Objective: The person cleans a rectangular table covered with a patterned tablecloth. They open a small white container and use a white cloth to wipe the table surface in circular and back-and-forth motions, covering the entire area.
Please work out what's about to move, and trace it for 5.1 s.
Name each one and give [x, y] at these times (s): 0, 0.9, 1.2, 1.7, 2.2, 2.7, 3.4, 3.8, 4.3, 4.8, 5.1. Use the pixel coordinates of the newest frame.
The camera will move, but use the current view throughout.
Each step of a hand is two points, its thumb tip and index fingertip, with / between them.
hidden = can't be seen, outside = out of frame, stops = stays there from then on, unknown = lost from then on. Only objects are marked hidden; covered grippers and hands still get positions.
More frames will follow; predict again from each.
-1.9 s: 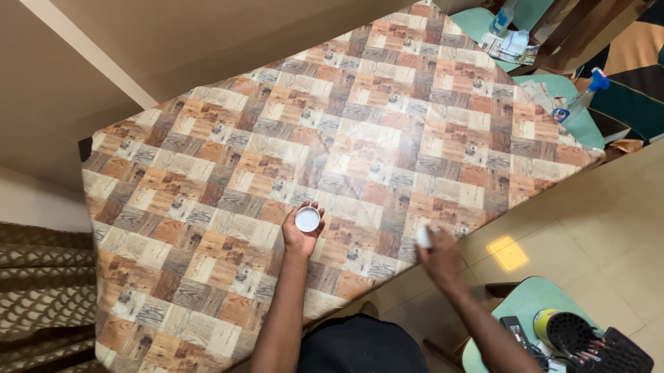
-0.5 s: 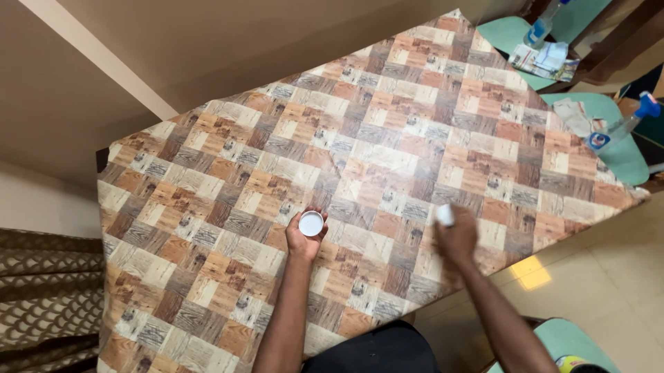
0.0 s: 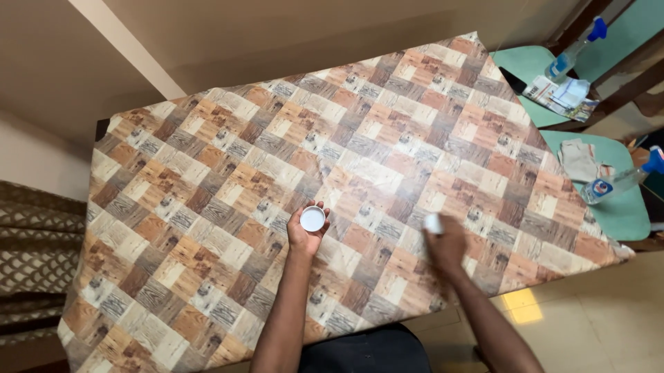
round white lid: [312, 219] [339, 210] [340, 209] [356, 209] [373, 204] [384, 197] [373, 196] [364, 196] [360, 194] [358, 192] [362, 185]
small white container: [433, 224] [506, 253] [430, 268] [535, 220] [507, 223] [522, 272] [469, 184] [525, 136] [444, 159] [507, 93] [428, 122]
left hand: [300, 208]/[312, 203] [326, 199]/[341, 194] [328, 197]/[342, 192] [343, 197]/[357, 192] [362, 193]/[375, 188] [372, 186]/[384, 181] [359, 186]/[370, 181] [351, 187]/[361, 181] [347, 186]/[357, 180] [345, 185]/[354, 179] [349, 177]/[358, 173]
right hand: [424, 229]/[438, 215] [494, 256]/[514, 243] [423, 280]/[428, 259] [523, 223]/[541, 213] [499, 232]/[508, 223] [516, 283]/[527, 262] [461, 194]/[465, 176] [515, 142]/[529, 129] [443, 169]/[439, 153] [500, 97]/[509, 86] [432, 131]/[428, 119]

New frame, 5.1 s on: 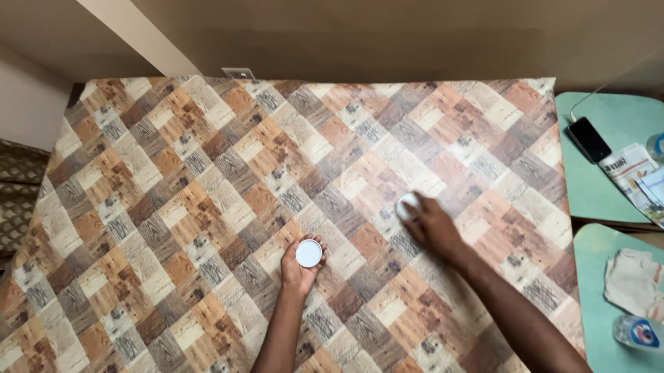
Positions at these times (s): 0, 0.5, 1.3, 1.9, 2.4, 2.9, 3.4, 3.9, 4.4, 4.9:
round white lid: [308, 253] [311, 245] [323, 241] [317, 239] [312, 241] [309, 247] [289, 267] [253, 289] [183, 300] [159, 295]
small white container: [407, 206] [540, 151] [538, 121] [384, 103] [531, 113] [357, 141] [473, 169] [337, 183] [366, 171] [260, 200]
left hand: [295, 241]/[310, 236] [298, 232]/[312, 228] [310, 228]/[325, 225] [304, 226]/[318, 223] [299, 227]/[313, 224] [294, 233]/[309, 230] [274, 255]/[287, 249] [236, 279]/[249, 270] [166, 290]/[179, 282] [144, 285]/[158, 277]
right hand: [408, 220]/[410, 201] [523, 157]/[549, 145] [523, 125]/[543, 119] [380, 114]/[389, 86] [516, 118]/[541, 110] [350, 153]/[360, 134] [453, 175]/[478, 164] [333, 197]/[337, 175] [353, 175]/[374, 163] [257, 214]/[260, 193]

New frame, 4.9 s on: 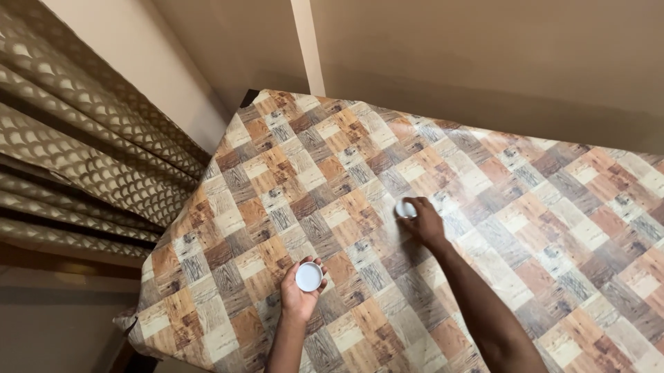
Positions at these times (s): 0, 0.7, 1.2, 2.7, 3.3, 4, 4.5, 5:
round white lid: [308, 277] [325, 294] [328, 290] [310, 291] [237, 289] [231, 302] [206, 314] [162, 316]
small white container: [406, 208] [436, 184] [438, 166] [387, 164] [349, 180] [303, 195] [259, 210] [206, 274]
left hand: [295, 263]/[309, 259] [313, 279]/[329, 277] [316, 274]/[331, 272] [299, 276]/[316, 274] [228, 275]/[244, 273] [217, 292]/[232, 284] [191, 306]/[205, 296] [146, 310]/[161, 299]
right hand: [401, 221]/[406, 202] [424, 190]/[440, 178] [427, 173]/[438, 160] [375, 169]/[391, 157] [337, 187]/[353, 174] [292, 202]/[305, 187] [252, 219]/[263, 203] [206, 286]/[198, 268]

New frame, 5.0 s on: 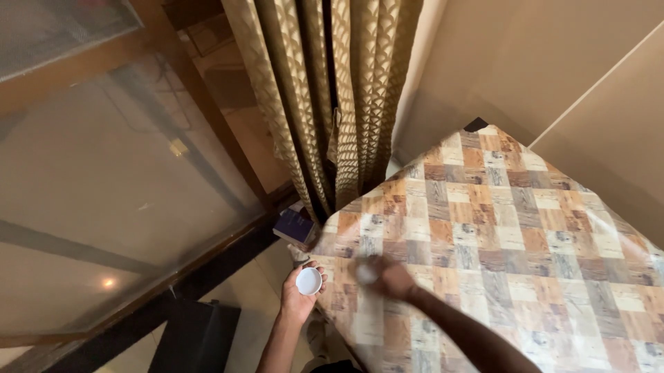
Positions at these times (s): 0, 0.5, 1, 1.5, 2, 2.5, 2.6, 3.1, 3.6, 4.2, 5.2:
round white lid: [308, 281] [297, 262] [289, 257] [289, 255] [294, 242] [303, 238] [310, 241] [362, 267] [376, 267] [385, 265] [382, 267]
small white container: [366, 271] [336, 296] [409, 194] [368, 222] [325, 261] [445, 169] [433, 174] [432, 169] [432, 164] [495, 130] [457, 163]
left hand: [299, 267]/[314, 264] [287, 248]/[302, 246] [280, 243]/[294, 241] [280, 241]/[295, 240] [285, 229]/[299, 227] [295, 224]/[309, 224] [303, 227]/[316, 228] [360, 249]/[375, 257] [375, 250]/[389, 258] [383, 247]/[398, 259] [382, 250]/[397, 260]
right hand: [362, 283]/[361, 260] [338, 312]/[330, 288] [395, 198]/[410, 189] [362, 230]/[365, 216] [329, 277]/[318, 259] [433, 175]/[443, 162] [426, 179]/[433, 166] [426, 181]/[426, 168] [429, 174]/[428, 156] [483, 134]/[495, 123] [452, 174]/[458, 158]

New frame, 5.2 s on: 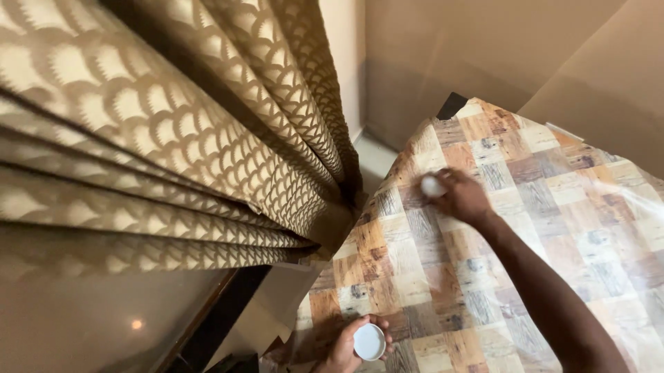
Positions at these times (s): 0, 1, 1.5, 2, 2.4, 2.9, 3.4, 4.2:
round white lid: [369, 342] outside outside outside outside outside outside outside
small white container: [433, 186] [355, 341] outside outside [393, 358] [416, 367] outside outside
left hand: [365, 318]/[385, 326] outside outside outside outside outside outside outside
right hand: [429, 202]/[433, 179] [358, 352]/[357, 324] outside outside [379, 371]/[392, 348] outside/[419, 354] outside outside

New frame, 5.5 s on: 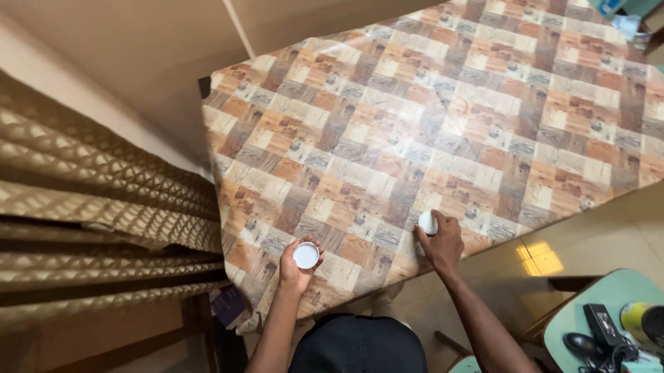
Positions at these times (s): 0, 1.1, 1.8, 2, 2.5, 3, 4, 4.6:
round white lid: [306, 255] [330, 236] [340, 223] [344, 222] [339, 222] [342, 220] [361, 211] [364, 210]
small white container: [427, 223] [427, 246] [447, 229] [519, 206] [394, 234] [436, 180] [495, 148] [447, 167]
left hand: [296, 241]/[309, 238] [323, 221]/[336, 221] [333, 208]/[345, 209] [336, 207]/[349, 208] [331, 208]/[344, 208] [332, 207]/[344, 205] [351, 199]/[361, 196] [354, 197]/[364, 195]
right hand: [417, 229]/[434, 212] [418, 256]/[430, 235] [439, 239]/[448, 221] [500, 212]/[522, 198] [387, 245]/[385, 229] [426, 189]/[431, 173] [485, 156]/[488, 149] [444, 178]/[444, 165]

